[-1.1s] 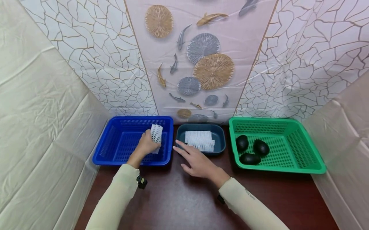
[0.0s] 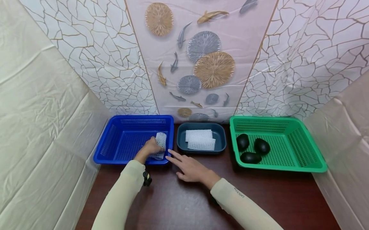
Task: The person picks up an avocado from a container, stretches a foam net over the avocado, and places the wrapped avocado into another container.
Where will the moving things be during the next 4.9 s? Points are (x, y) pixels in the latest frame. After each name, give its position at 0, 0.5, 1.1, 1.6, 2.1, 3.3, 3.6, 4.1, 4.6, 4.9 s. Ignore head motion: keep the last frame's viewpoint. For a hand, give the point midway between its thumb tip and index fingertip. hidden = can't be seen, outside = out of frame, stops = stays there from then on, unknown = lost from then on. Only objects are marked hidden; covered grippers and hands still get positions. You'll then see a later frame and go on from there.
left hand: (164, 144) (165, 146) (163, 144) (161, 139) (164, 134) (190, 143) (195, 146) (198, 150) stops
right hand: (175, 165) (175, 165) (175, 165) (175, 164) (184, 161) (224, 148) (236, 144) (251, 136) (259, 137) (261, 139)

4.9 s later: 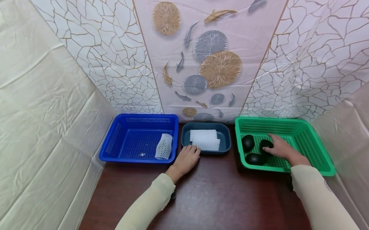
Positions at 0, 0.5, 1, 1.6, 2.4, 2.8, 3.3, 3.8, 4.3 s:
dark avocado: (266, 147) (266, 146) (265, 146) (266, 146) (267, 143) (262, 142) (253, 142) (241, 146) (228, 153)
right hand: (267, 140) (267, 142) (266, 142) (268, 143) (267, 141) (262, 139) (252, 139) (240, 142) (227, 150)

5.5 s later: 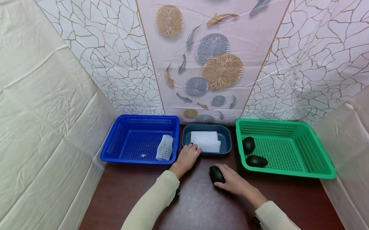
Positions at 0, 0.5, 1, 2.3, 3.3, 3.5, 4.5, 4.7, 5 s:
left hand: (202, 151) (202, 151) (202, 151) (201, 153) (206, 141) stops
right hand: (217, 172) (216, 174) (216, 174) (218, 171) (222, 151) (222, 148) (221, 139) (221, 138) (223, 136)

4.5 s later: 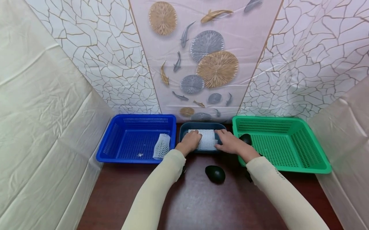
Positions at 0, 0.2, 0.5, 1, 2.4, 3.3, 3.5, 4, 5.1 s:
left hand: (203, 139) (203, 139) (204, 137) (203, 136) (215, 136) (213, 133) (212, 133) (208, 132) (214, 144)
right hand: (217, 137) (218, 136) (220, 134) (223, 137) (222, 140) (221, 147) (221, 148) (223, 149) (224, 144)

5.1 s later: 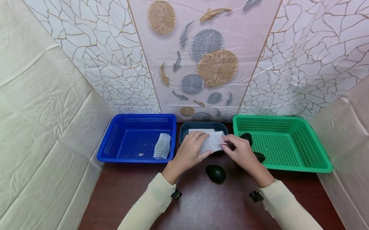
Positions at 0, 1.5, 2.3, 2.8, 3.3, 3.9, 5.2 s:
white foam net: (212, 142) (206, 145) (207, 143) (210, 143) (207, 145) (201, 143) (195, 147)
left hand: (214, 143) (203, 135) (210, 139) (212, 141) (209, 143) (202, 142) (195, 144)
right hand: (224, 143) (224, 150) (222, 146) (219, 145) (218, 145) (225, 147) (216, 171)

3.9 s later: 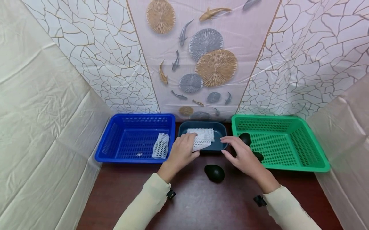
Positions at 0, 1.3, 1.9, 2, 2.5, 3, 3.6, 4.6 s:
dark avocado: (214, 173) (214, 173) (213, 174) (213, 174) (216, 167) (223, 154) (219, 147) (212, 150)
white foam net: (200, 142) (194, 146) (194, 146) (194, 146) (194, 145) (194, 145) (198, 146) (202, 151)
left hand: (201, 142) (194, 144) (194, 144) (193, 144) (193, 143) (194, 143) (196, 142) (206, 148)
right hand: (224, 147) (215, 171) (215, 171) (215, 171) (217, 164) (225, 152) (223, 145) (216, 149)

